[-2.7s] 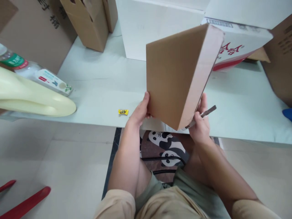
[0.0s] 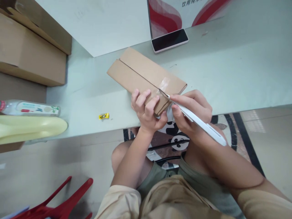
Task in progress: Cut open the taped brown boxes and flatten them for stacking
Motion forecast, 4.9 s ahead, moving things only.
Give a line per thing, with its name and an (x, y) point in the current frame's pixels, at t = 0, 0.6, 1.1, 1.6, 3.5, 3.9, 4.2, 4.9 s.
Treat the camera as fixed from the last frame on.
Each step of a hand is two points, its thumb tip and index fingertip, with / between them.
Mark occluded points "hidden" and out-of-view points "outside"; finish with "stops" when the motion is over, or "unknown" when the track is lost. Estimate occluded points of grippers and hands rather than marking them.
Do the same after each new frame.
brown cardboard box: (146, 79) (146, 78) (145, 78) (152, 79) (128, 80) (136, 81) (143, 83) (149, 80)
white utility knife: (197, 120) (193, 125) (194, 117) (200, 126) (195, 109) (190, 94) (193, 93) (198, 100)
left hand: (167, 113)/(157, 98) (167, 113)/(157, 98) (166, 112)/(160, 99) (169, 117)/(161, 101) (124, 110)/(117, 99) (147, 114)/(136, 106) unknown
right hand: (172, 107)/(167, 99) (172, 110)/(164, 110) (170, 104)/(165, 100) (176, 111)/(170, 105) (180, 102)/(179, 93) (178, 90)/(181, 84) (174, 94)/(187, 82) (174, 97)/(188, 87)

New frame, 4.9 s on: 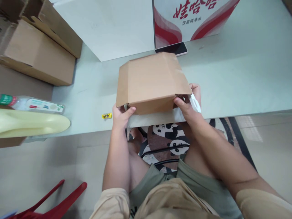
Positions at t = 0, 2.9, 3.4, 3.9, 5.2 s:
brown cardboard box: (152, 83) hidden (149, 103) (149, 96) (145, 90)
white utility knife: (195, 102) (206, 90) (197, 92) (202, 91) hidden
right hand: (174, 99)/(186, 91) (194, 81)/(195, 83) (182, 90)/(192, 84) (187, 88)/(198, 82) (175, 93)/(173, 96)

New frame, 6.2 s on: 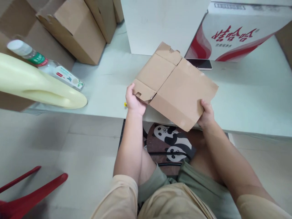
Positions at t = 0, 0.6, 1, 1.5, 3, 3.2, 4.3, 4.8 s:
brown cardboard box: (174, 86) (272, 87) outside hidden hidden hidden hidden hidden
brown cardboard box: (75, 32) (75, 32) (75, 32) (75, 32) (75, 32) (75, 32) (75, 32) (98, 42)
left hand: (133, 83)/(140, 81) (143, 82)/(151, 84) (149, 81)/(157, 83) (151, 79)/(158, 82) (157, 84)/(164, 91) (153, 84)/(160, 90) (105, 92)/(106, 92) (107, 92)/(107, 93)
right hand: (200, 100)/(195, 98) (268, 117)/(266, 121) outside (233, 116)/(231, 110) (235, 117)/(233, 113) (234, 118)/(232, 113) (81, 58)/(63, 39) (97, 49)/(105, 42)

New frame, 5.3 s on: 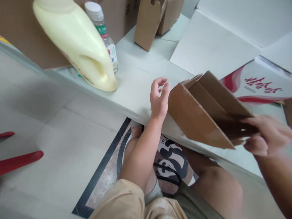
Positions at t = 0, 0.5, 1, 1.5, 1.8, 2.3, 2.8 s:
brown cardboard box: (210, 111) (206, 121) (197, 120) (198, 119) (195, 111) (215, 116) (209, 111)
left hand: (169, 82)/(168, 83) (192, 88)/(190, 104) (203, 100)/(202, 90) (190, 94)/(193, 93) (177, 86)/(182, 84) (190, 97)/(189, 110) (193, 110)/(190, 120)
right hand: (244, 131)/(238, 123) (234, 133)/(249, 129) (241, 143)/(223, 131) (230, 143)/(232, 133) (226, 145)/(230, 130) (234, 143)/(274, 139) (239, 137)/(238, 120)

